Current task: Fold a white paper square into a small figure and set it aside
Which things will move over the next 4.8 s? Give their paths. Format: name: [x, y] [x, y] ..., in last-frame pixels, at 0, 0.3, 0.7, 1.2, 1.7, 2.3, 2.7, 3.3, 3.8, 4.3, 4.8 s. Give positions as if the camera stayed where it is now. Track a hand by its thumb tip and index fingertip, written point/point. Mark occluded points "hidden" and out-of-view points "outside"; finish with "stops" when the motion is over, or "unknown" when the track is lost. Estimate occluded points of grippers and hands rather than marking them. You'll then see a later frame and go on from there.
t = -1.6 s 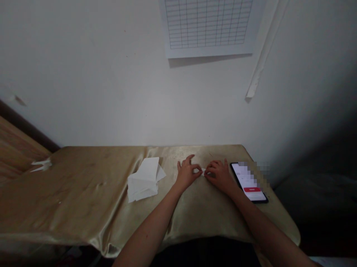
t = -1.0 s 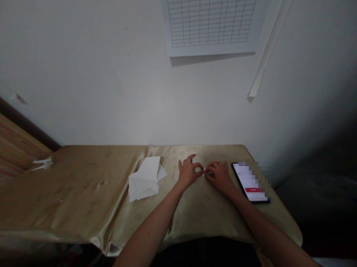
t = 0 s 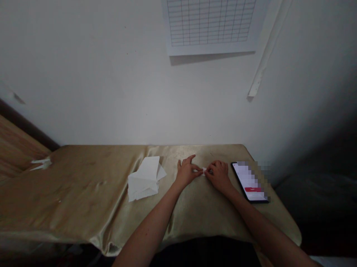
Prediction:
right hand: [206, 171]/[207, 172] [205, 172]/[207, 172] [206, 172]/[207, 169] [207, 172]/[204, 168] [211, 173]/[205, 168] [211, 173]/[205, 168] [206, 172]/[205, 168] [209, 172]/[205, 167] [215, 173]/[206, 169] [208, 173]/[205, 169] [207, 170]/[206, 167]

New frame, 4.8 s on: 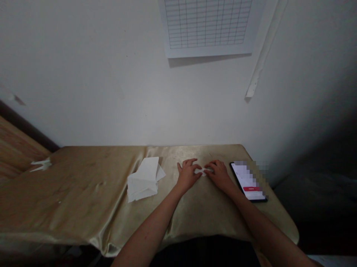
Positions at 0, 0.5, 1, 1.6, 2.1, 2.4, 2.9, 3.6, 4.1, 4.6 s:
right hand: [206, 170]/[205, 167] [206, 169]/[206, 170] [207, 169]/[205, 169] [208, 174]/[207, 174] [207, 175]/[205, 175] [208, 174]/[205, 174] [209, 175]/[206, 176] [208, 174]/[207, 175] stops

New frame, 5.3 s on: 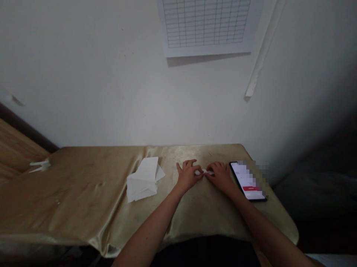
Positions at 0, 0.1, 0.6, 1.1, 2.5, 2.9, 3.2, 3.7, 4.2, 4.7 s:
left hand: [203, 176]/[202, 173] [203, 176]/[202, 173] [200, 176]/[202, 173] [199, 176]/[202, 173] [199, 176]/[202, 172] [199, 176]/[202, 172] [201, 175]/[202, 172] [198, 171]/[197, 163] [200, 172]/[199, 171] [203, 181]/[203, 173]
right hand: [207, 172]/[208, 171] [207, 173]/[208, 171] [211, 174]/[206, 171] [215, 174]/[206, 171] [214, 175]/[207, 171] [214, 175]/[207, 170] [210, 174]/[207, 172] [209, 174]/[204, 173] [209, 173]/[202, 172] [212, 171]/[204, 170]

